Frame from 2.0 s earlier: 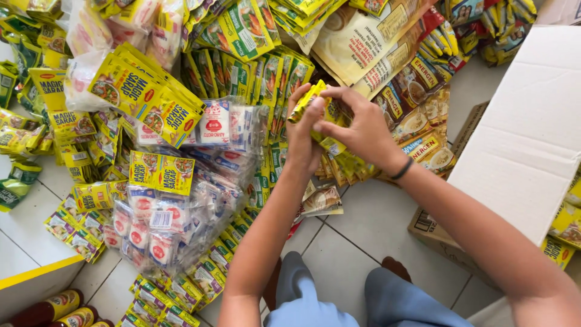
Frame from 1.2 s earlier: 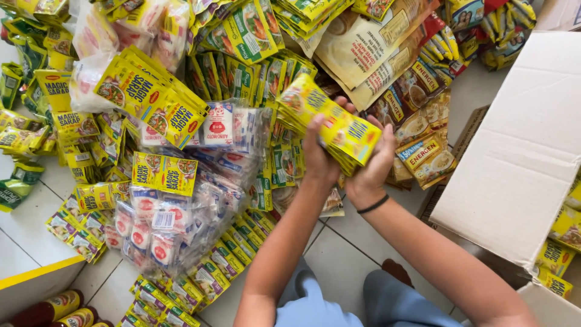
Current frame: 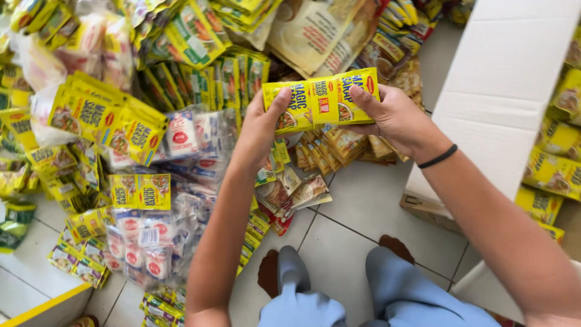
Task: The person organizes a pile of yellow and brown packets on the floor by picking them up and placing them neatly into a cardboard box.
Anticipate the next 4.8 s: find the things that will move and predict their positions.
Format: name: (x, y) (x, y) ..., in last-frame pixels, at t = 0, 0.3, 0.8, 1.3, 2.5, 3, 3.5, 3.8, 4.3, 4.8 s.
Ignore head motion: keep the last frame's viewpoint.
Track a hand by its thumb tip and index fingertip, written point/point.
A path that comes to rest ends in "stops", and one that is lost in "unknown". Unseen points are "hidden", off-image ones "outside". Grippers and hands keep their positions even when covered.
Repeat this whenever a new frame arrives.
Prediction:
yellow Magic Sarap sachet bundle: (321, 100) (390, 117) (579, 186) (536, 191) (519, 197) (509, 207) (522, 201) stops
left hand: (285, 91)/(292, 90) (369, 94)/(352, 84) (577, 160)/(563, 132) (513, 166)/(506, 152) (484, 202)/(487, 187) (466, 231)/(472, 216) (535, 191)/(526, 174) (362, 97)/(347, 98) (82, 171)/(80, 165) (89, 155)/(83, 153)
right hand: (356, 90)/(345, 97) (446, 121)/(426, 115) outside outside (575, 215)/(564, 192) (544, 249)/(550, 245) (533, 213)/(570, 218) (461, 142)/(492, 138) (190, 160)/(192, 146) (124, 153)/(132, 121)

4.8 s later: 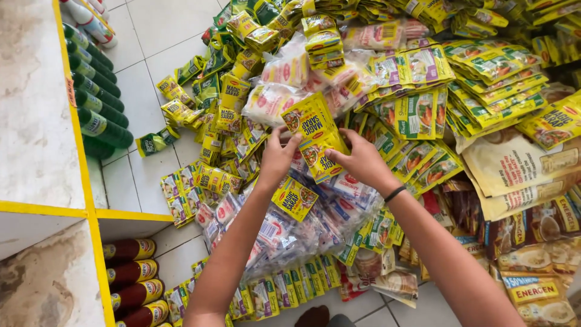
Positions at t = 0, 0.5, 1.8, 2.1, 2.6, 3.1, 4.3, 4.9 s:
yellow Magic Sarap sachet bundle: (323, 44) (327, 62) (468, 185) (457, 188) (455, 193) (461, 188) (504, 199) (554, 226)
left hand: (296, 132)/(284, 126) (325, 54)/(313, 75) (459, 180)/(443, 166) (466, 184)/(448, 169) (460, 181)/(453, 177) (445, 171)/(436, 166) (487, 167)/(477, 174) (521, 197)/(519, 201)
right hand: (328, 150)/(342, 130) (350, 86)/(351, 79) (522, 193)/(514, 169) (458, 220)/(497, 160) (460, 226)/(479, 185) (462, 228)/(485, 181) (566, 210)/(526, 199) outside/(580, 228)

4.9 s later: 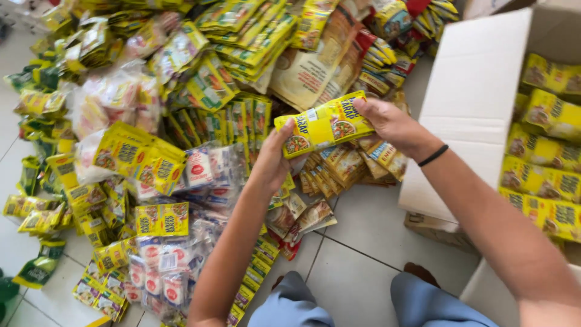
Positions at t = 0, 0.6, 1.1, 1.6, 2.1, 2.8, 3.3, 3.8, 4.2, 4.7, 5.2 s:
yellow Magic Sarap sachet bundle: (324, 124) (549, 154) (499, 157) (498, 153) (497, 155) (494, 157) (497, 169) (516, 184) stops
left hand: (289, 122)/(301, 121) (511, 132)/(495, 119) (473, 144)/(456, 136) (472, 144)/(452, 140) (472, 130)/(452, 144) (464, 119)/(440, 133) (487, 139)/(468, 154) (391, 143)/(386, 146) (190, 245)/(198, 235) (110, 247)/(111, 249) (122, 223)/(112, 238)
right hand: (358, 100)/(345, 111) outside/(577, 151) (536, 153)/(545, 152) (541, 162)/(540, 142) (534, 151)/(532, 144) (537, 149)/(534, 147) (519, 186)/(519, 185) (482, 148)/(484, 131) (285, 212)/(282, 196) (190, 212)/(185, 196) (190, 196)/(184, 176)

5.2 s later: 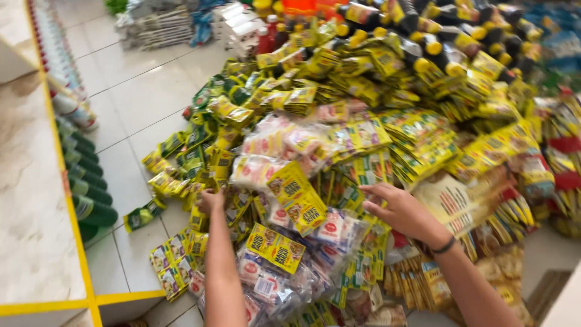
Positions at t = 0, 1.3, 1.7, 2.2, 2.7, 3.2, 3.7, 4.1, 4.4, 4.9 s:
yellow Magic Sarap sachet bundle: (218, 169) (408, 190) (413, 196) (414, 194) (410, 197) (410, 197) (420, 192) (405, 193) (407, 195) (410, 200)
left hand: (224, 183)/(209, 189) (383, 167)/(380, 174) (401, 189)/(376, 178) (402, 190)/(385, 183) (397, 185)/(395, 190) (396, 185)/(393, 194) (393, 187)/(392, 191) (396, 191)/(399, 198) (399, 194)/(398, 197) (401, 197)/(397, 192)
right hand: (364, 203)/(360, 184) (443, 197)/(435, 183) (453, 197)/(438, 192) (454, 199)/(440, 190) (449, 199)/(436, 192) (449, 201)/(456, 177) (444, 229)/(440, 186) (438, 231)/(435, 186) (441, 234)/(442, 187) (445, 234)/(446, 188)

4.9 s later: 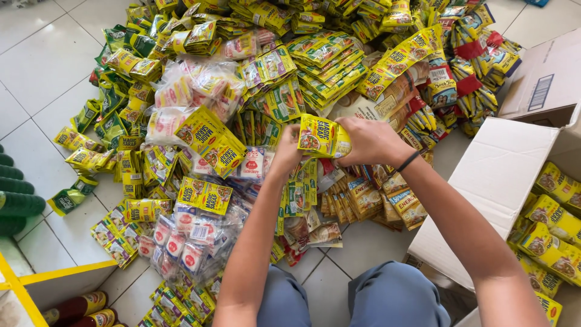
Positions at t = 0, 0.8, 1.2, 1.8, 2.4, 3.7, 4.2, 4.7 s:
yellow Magic Sarap sachet bundle: (324, 137) (323, 136) (328, 143) (344, 153) (390, 162) (568, 248) (519, 253) (510, 249)
left hand: (311, 135)/(309, 132) (305, 130)/(310, 131) (311, 124)/(323, 132) (343, 141)/(346, 142) (367, 140)/(373, 143) (545, 221)/(533, 216) (501, 236)/(485, 231) (479, 232)/(471, 230)
right hand: (340, 161)/(340, 119) (339, 163)/(339, 119) (349, 165)/(344, 121) (353, 180)/(362, 129) (396, 186)/(408, 143) outside (541, 263)/(556, 263) (531, 271)/(536, 256)

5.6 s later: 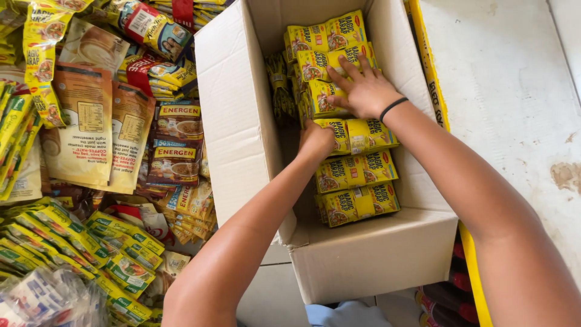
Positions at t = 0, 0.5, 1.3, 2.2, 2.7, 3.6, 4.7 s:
left hand: (331, 126)/(309, 121) (334, 129)/(312, 119) (340, 125)/(303, 119) (351, 141)/(298, 132) (329, 139)/(292, 119) (155, 242)/(173, 236) outside
right hand: (329, 101)/(328, 65) (361, 135)/(363, 111) (352, 170)/(344, 165) (356, 212)/(360, 214) (370, 235)/(377, 227) (281, 207)/(311, 199) (87, 317)/(109, 292)

